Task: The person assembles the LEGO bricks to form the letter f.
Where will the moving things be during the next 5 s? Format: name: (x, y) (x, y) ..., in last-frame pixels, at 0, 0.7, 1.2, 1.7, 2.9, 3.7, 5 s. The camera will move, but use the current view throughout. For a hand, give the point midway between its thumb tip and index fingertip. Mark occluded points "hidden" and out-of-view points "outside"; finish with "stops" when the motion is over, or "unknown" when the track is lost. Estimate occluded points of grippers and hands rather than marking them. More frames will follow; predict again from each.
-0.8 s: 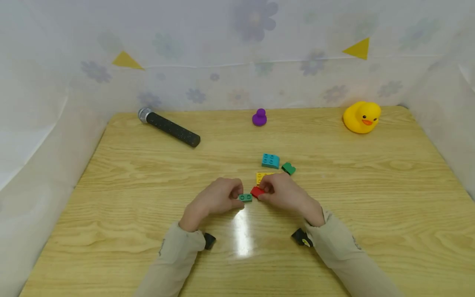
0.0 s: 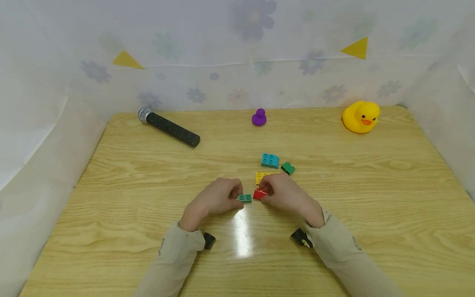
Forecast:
small red LEGO brick: (260, 195) (260, 194) (262, 187) (261, 181) (247, 193) stops
right hand: (264, 194) (264, 195) (266, 189) (264, 181) (252, 195) stops

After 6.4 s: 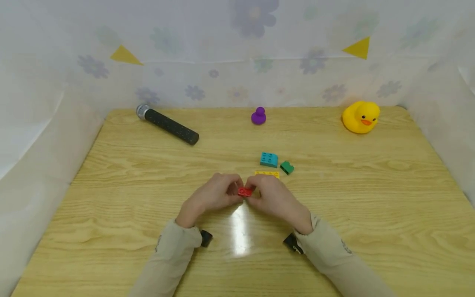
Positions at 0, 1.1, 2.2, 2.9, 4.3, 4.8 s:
flat yellow LEGO plate: (267, 174) (263, 178) (264, 177) (264, 180) (256, 179) (249, 188)
right hand: (248, 197) (260, 185) (269, 179) (268, 182) (259, 182) (252, 190)

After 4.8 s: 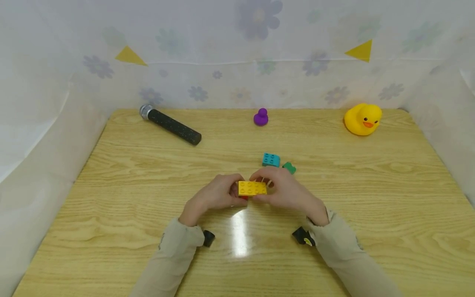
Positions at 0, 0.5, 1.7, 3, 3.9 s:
right hand: (254, 191) (251, 192) (253, 189) (270, 172) (289, 168)

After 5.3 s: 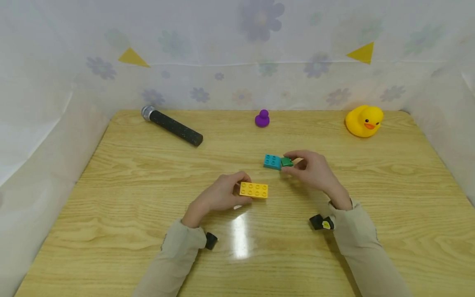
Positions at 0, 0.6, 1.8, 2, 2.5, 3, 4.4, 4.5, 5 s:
small green LEGO brick: (286, 163) (275, 166) (252, 186) stops
right hand: (286, 163) (273, 167) (251, 188) (250, 188) (250, 188) (250, 189) (275, 166) (276, 166) (274, 170)

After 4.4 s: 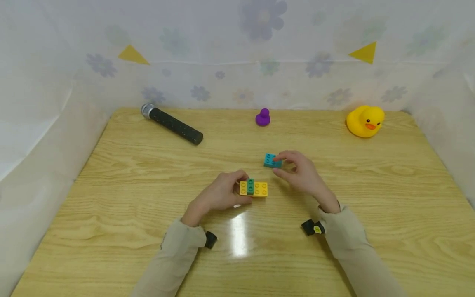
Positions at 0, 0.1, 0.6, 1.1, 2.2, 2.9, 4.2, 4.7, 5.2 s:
flat yellow LEGO plate: (255, 189) (255, 189) (255, 189) (255, 189) (256, 189) (255, 188) (244, 187) (244, 187) (245, 182)
turquoise curved LEGO brick: (272, 161) (273, 161) (272, 165) (272, 172) (272, 164) (270, 168) (258, 181) stops
left hand: (253, 193) (254, 193) (253, 193) (253, 193) (253, 193) (253, 192) (253, 192) (253, 192) (256, 183)
right hand: (276, 166) (277, 166) (275, 170) (277, 176) (276, 165) (271, 170) (256, 183) stops

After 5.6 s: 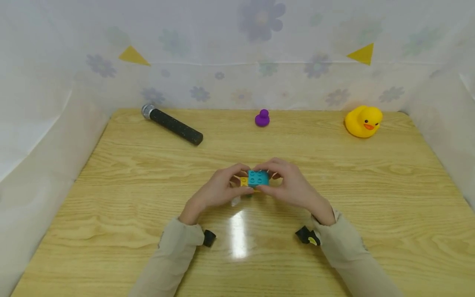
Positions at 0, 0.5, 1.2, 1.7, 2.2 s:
small red LEGO brick: hidden (253, 189) (251, 187) (251, 180) (252, 179)
flat yellow LEGO plate: (245, 181) (247, 180) (248, 180) (253, 174) (253, 172)
turquoise curved LEGO brick: (258, 178) (260, 175) (261, 173) (257, 158) (256, 157)
left hand: (255, 181) (251, 182) (248, 180) (246, 171) (246, 174)
right hand: (258, 180) (262, 178) (265, 181) (266, 171) (267, 170)

